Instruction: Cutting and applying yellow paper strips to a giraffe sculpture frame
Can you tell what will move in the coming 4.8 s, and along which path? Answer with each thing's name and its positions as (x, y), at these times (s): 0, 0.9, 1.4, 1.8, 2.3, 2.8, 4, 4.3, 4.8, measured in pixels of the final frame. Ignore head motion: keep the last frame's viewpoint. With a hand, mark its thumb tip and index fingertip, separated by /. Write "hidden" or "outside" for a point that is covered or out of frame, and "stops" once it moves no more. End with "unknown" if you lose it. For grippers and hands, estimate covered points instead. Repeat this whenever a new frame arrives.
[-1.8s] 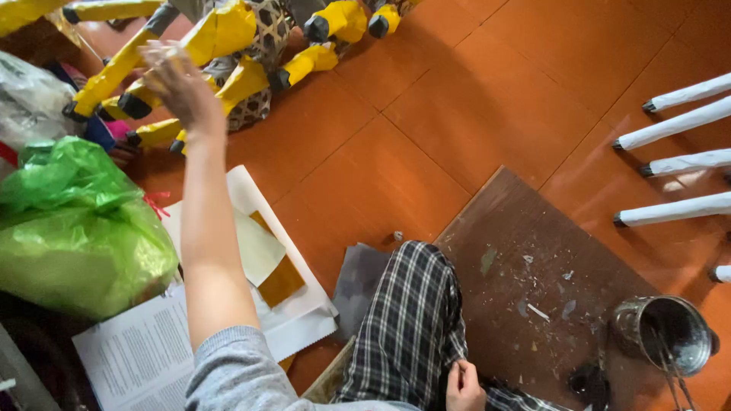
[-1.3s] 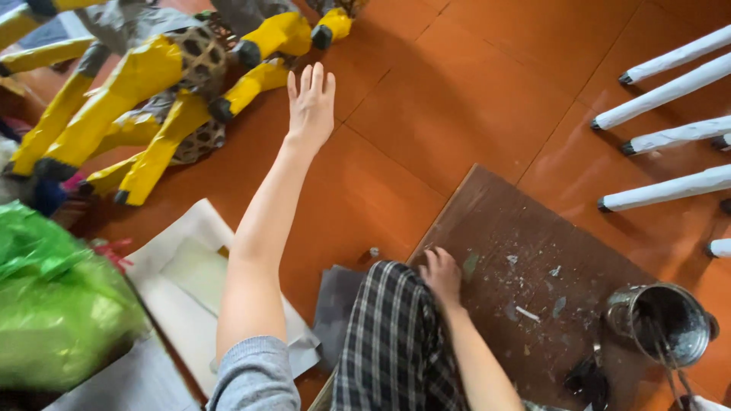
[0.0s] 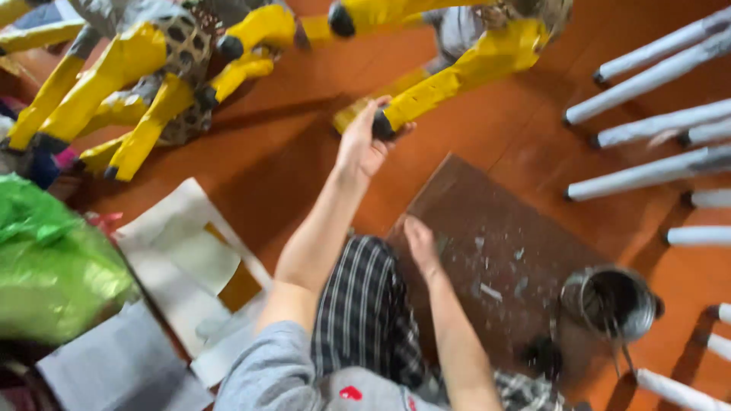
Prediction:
woven giraffe frame with yellow legs: (468, 40) (392, 150) (419, 166) (384, 131) (382, 142) stops
stack of white-backed yellow paper strips: hidden outside outside outside outside outside (468, 369) (460, 363) (529, 319)
left hand: (374, 103)/(388, 99) (343, 316)/(336, 266) (349, 296)/(340, 247) (328, 293)/(362, 288) (436, 386)/(439, 385) (442, 391)/(446, 387) (483, 357)/(486, 348) (488, 362)/(482, 342) (520, 322)/(505, 296)
right hand: (405, 225)/(403, 219) (412, 352)/(431, 301) (416, 325)/(430, 295) (455, 362)/(463, 325) outside outside outside/(481, 385) (440, 395)/(453, 376) (509, 348)/(527, 338)

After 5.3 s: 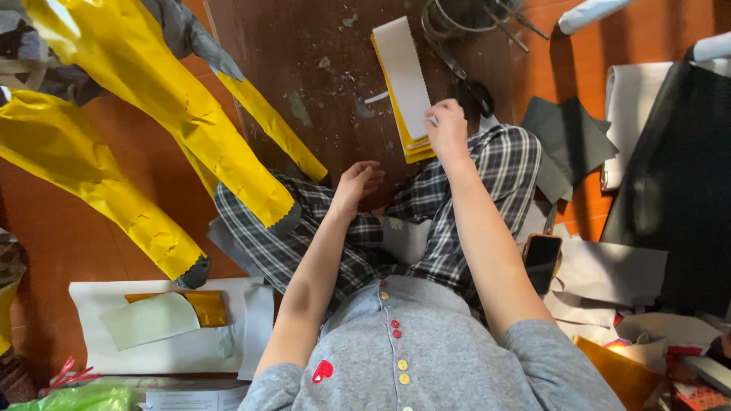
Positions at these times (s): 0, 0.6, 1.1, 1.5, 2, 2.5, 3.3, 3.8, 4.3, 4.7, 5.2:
folded bunch of zigzag-edged paper strips: hidden hidden hidden hidden hidden (389, 111) (384, 223) (383, 249) (369, 217) (370, 168) (346, 144)
left hand: (371, 167)/(379, 163) (375, 164)/(381, 161) (375, 163)/(382, 160) (375, 164)/(383, 160) (374, 164)/(382, 161) (364, 143)/(378, 147) (385, 216)/(383, 180) (381, 260)/(402, 236) (361, 196)/(357, 191) (329, 138)/(344, 116) (331, 144)/(327, 127)
right hand: (426, 125)/(428, 114) (420, 140)/(417, 124) (413, 143)/(417, 130) (411, 147)/(415, 127) (413, 130)/(417, 127) (379, 172)/(375, 174) (418, 197)/(420, 180) (420, 248)/(429, 246) (385, 259)/(383, 232) (403, 196)/(397, 186) (467, 109)/(473, 68)

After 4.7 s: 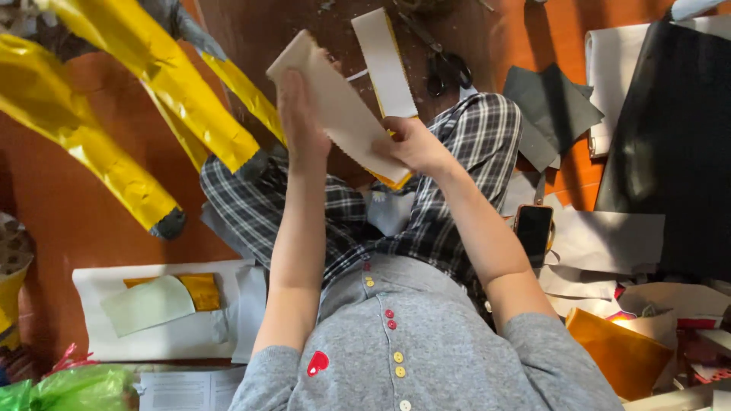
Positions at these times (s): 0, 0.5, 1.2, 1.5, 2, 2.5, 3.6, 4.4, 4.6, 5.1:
folded bunch of zigzag-edged paper strips: (339, 111) (324, 105) (341, 137) (347, 155) (340, 166) (358, 170) (367, 168) (353, 167) (345, 173) (340, 181)
black-handled pinking shears: (441, 59) (450, 45) (424, 55) (409, 177) (395, 209) (403, 209) (427, 128) (402, 202) (398, 205) (398, 214)
left hand: (292, 72)/(309, 57) (309, 105)/(306, 91) (325, 127)/(316, 102) (328, 136)/(318, 105) (322, 150)/(310, 116) (355, 159)/(360, 131) (353, 173)/(355, 152) (338, 162)/(350, 159) (333, 165)/(347, 164) (332, 178)/(348, 181)
right hand: (375, 141)/(372, 136) (447, 74)/(449, 34) (421, 88)/(429, 54) (407, 232)/(398, 175) (400, 272)/(378, 217) (414, 252)/(386, 222) (392, 172)/(415, 129) (399, 260)/(380, 206) (403, 260)/(378, 209) (407, 264)/(381, 216)

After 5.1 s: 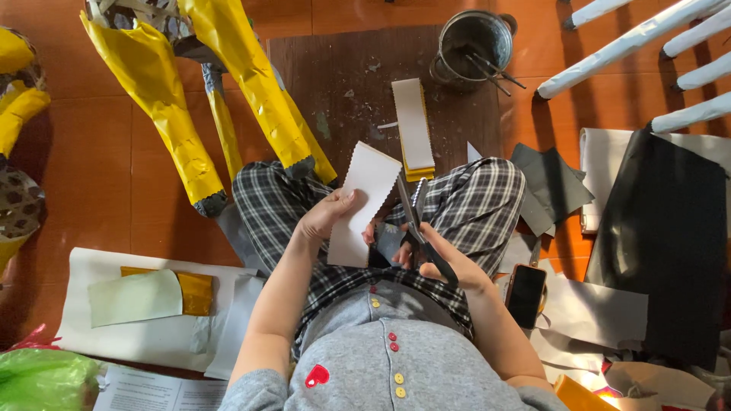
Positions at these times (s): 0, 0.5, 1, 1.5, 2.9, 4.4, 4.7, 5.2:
folded bunch of zigzag-edged paper strips: (363, 200) (377, 224) (379, 221) (356, 209) (388, 182) (387, 112) stops
black-handled pinking shears: (415, 231) (425, 254) (421, 245) (448, 123) (475, 118) stops
thin glue brush: (490, 76) (490, 76) (490, 76) (490, 76) (490, 76) (446, 75) (378, 109) (363, 131)
left hand: (358, 195)/(370, 202) (370, 227)/(376, 239) (372, 224)/(378, 237) (344, 252)/(388, 262) (398, 184)/(391, 184) (357, 153)/(359, 155) (360, 153)/(361, 158) (364, 149)/(359, 159)
right hand: (420, 271)/(400, 229) (471, 290)/(402, 258) (450, 275)/(406, 249) (441, 145)/(455, 124) (395, 137)/(384, 126) (454, 103)/(445, 97) (403, 137)/(396, 125) (392, 167)/(382, 149)

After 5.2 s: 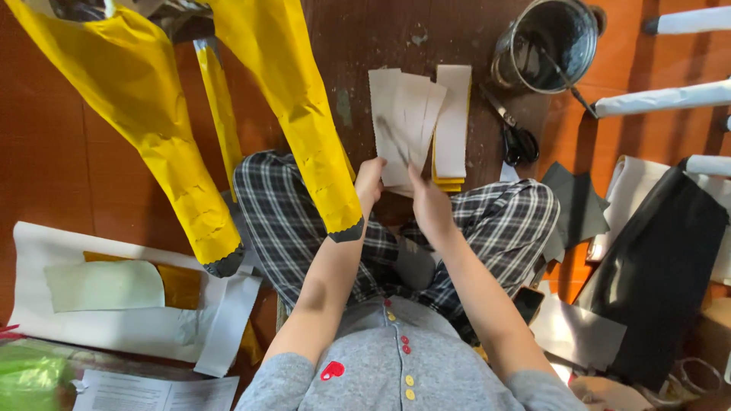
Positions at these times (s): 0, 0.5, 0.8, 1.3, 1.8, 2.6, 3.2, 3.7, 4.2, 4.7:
single zigzag-edged yellow paper strip: (389, 126) (390, 121) (397, 138) (391, 141) (394, 143) (389, 130) (391, 127) (395, 162) (416, 208) (318, 208)
thin glue brush: (396, 144) (422, 206) (423, 141) (425, 120) (465, 104) (437, 212) (539, 122) (556, 99) stops
left hand: (390, 157)/(378, 160) (387, 154)/(378, 157) (391, 168)/(383, 169) (389, 171)/(378, 172) (393, 173)/(381, 173) (391, 164)/(385, 165) (393, 163)/(384, 163) (388, 188)/(389, 183) (418, 217)/(414, 204) (203, 277)/(201, 274)
right hand: (421, 190)/(413, 164) (437, 249)/(431, 228) (438, 193)/(433, 164) (435, 162)/(427, 138) (469, 148)/(471, 121) (459, 245)/(452, 231) (543, 172)/(543, 161) (423, 209)/(421, 211) (425, 219)/(430, 200) (417, 193)/(410, 202)

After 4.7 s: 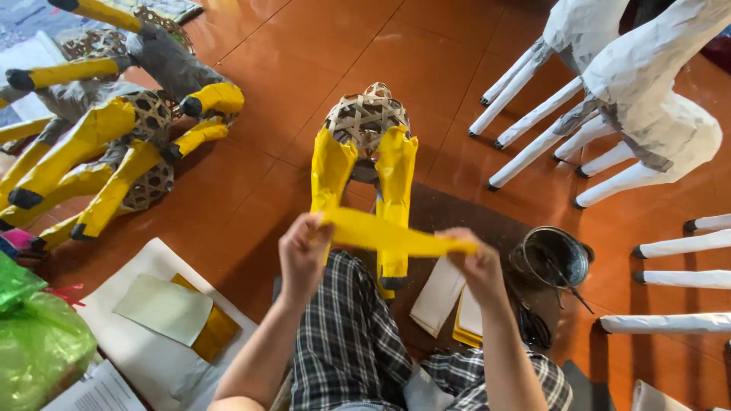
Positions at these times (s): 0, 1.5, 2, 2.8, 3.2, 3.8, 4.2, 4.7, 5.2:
woven giraffe frame with yellow legs: (365, 154) (358, 155) (352, 162) (341, 158) stops
folded bunch of zigzag-edged paper strips: (437, 296) (437, 296) (437, 296) (437, 296) (438, 280) (442, 276) stops
single zigzag-edged yellow paper strip: (392, 236) (356, 155) (349, 165) (352, 157) stops
thin glue brush: (555, 285) (555, 285) (555, 285) (561, 268) (534, 271) (545, 271) (506, 276) (447, 246) (437, 325)
left hand: (338, 225)/(335, 226) (304, 136)/(325, 148) (285, 165)/(302, 168) (424, 310)/(430, 300) (419, 315)/(423, 293) (425, 316)/(423, 299) (423, 320)/(423, 299) (415, 321)/(421, 303) (409, 312)/(422, 301)
right hand: (448, 243)/(442, 251) (410, 170)/(419, 149) (400, 177)/(403, 159) (545, 281)/(549, 278) (524, 295)/(529, 288) (528, 300)/(522, 291) (503, 302)/(504, 295) (452, 280)/(448, 268) (448, 366)/(439, 350)

